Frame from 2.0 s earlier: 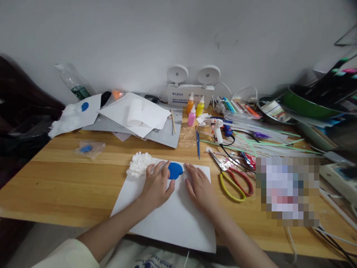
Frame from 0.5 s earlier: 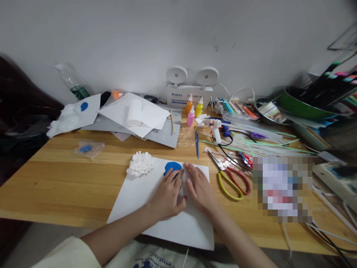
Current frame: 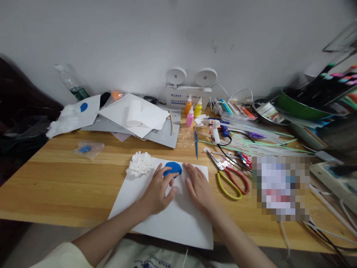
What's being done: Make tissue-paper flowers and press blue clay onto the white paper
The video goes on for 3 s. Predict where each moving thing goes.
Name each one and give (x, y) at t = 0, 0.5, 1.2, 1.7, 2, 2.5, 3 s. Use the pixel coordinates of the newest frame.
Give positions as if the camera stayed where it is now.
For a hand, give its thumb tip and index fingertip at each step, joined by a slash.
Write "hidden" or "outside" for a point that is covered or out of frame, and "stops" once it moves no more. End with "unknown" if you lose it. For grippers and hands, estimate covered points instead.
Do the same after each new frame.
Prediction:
left hand: (175, 189)/(182, 172) (177, 196)/(183, 173) (174, 192)/(178, 169) (169, 209)/(176, 185) (173, 189)/(177, 168) (166, 195)/(168, 179) (163, 201)/(165, 191)

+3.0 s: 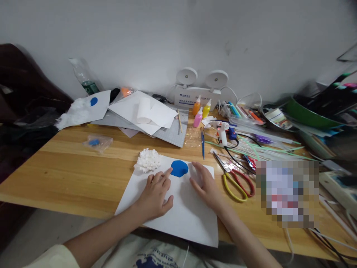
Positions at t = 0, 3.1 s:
left hand: (170, 197)/(172, 187) outside
right hand: (193, 178)/(192, 164) (177, 186)/(178, 189)

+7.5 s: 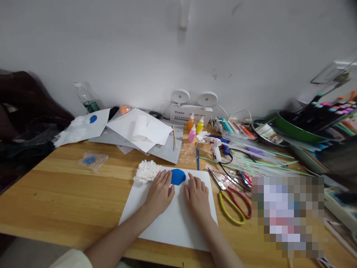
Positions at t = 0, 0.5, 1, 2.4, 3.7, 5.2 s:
left hand: (174, 185)/(173, 172) (180, 186)/(179, 171) (179, 187)/(176, 171) (182, 186)/(181, 173) (183, 191)/(188, 172) (178, 187)/(183, 172)

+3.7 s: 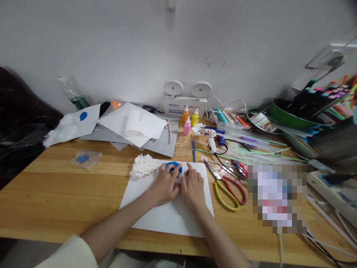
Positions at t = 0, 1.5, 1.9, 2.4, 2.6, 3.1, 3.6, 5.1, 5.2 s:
left hand: (178, 184)/(183, 165) (174, 180)/(178, 165) (169, 181)/(171, 165) (169, 190)/(170, 171) (168, 193)/(170, 174) (172, 193)/(175, 174) (179, 202)/(183, 182) (173, 224)/(183, 211) (174, 233)/(183, 219)
right hand: (184, 176)/(186, 163) (186, 177)/(188, 165) (186, 176)/(188, 164) (186, 177)/(188, 165) (186, 177)/(187, 165) (186, 177)/(187, 165) (186, 177)/(187, 165) (178, 217)/(175, 212) (177, 222)/(173, 219)

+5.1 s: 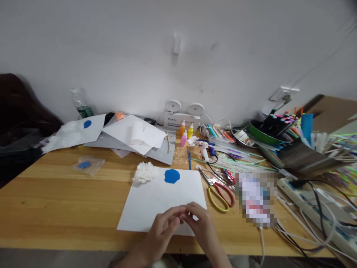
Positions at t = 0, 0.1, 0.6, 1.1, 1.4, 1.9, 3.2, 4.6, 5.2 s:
white tissue sheet: (155, 137) (155, 137) (155, 137) (155, 137) (155, 137) (155, 136) (180, 214) (166, 206) (172, 215)
left hand: (178, 218)/(185, 208) (180, 225)/(186, 214) (159, 199)/(178, 200) (157, 186)/(180, 192) (173, 205)/(185, 205) (157, 151)/(161, 143) (168, 204)/(170, 200) (164, 189)/(164, 192) (167, 194)/(165, 196)
right hand: (181, 214)/(178, 211) (181, 218)/(176, 217) (187, 210)/(187, 207) (193, 197)/(190, 202) (195, 207)/(193, 214) (199, 213)/(200, 226) (191, 200)/(192, 210) (217, 190)/(217, 188) (211, 192)/(211, 188)

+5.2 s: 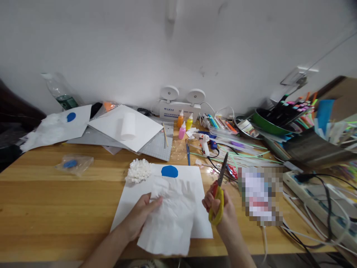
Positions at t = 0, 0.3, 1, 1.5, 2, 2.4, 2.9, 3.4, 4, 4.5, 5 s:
red and yellow handled scissors: (218, 191) (216, 195) (217, 182) (213, 178) (202, 187) (192, 190) (189, 183) stops
white tissue sheet: (169, 216) (167, 218) (177, 208) (175, 181) (177, 146) (180, 143) (179, 144) (180, 144) (179, 144) (178, 144) (181, 146)
left hand: (162, 198)/(160, 199) (162, 202)/(161, 202) (162, 267)/(178, 223) (161, 181)/(169, 174) (166, 147)/(168, 141) (172, 141)/(175, 135) (174, 142)/(180, 136) (175, 141)/(180, 134) (174, 142)/(179, 135) (175, 142)/(180, 135) (178, 144)/(183, 138)
right hand: (213, 195)/(212, 189) (231, 201)/(206, 189) (201, 178)/(204, 176) (210, 173)/(202, 170) (200, 187)/(189, 178) (179, 187)/(181, 182) (180, 180)/(180, 180) (181, 181)/(180, 185) (181, 179)/(181, 188) (181, 177)/(184, 192) unknown

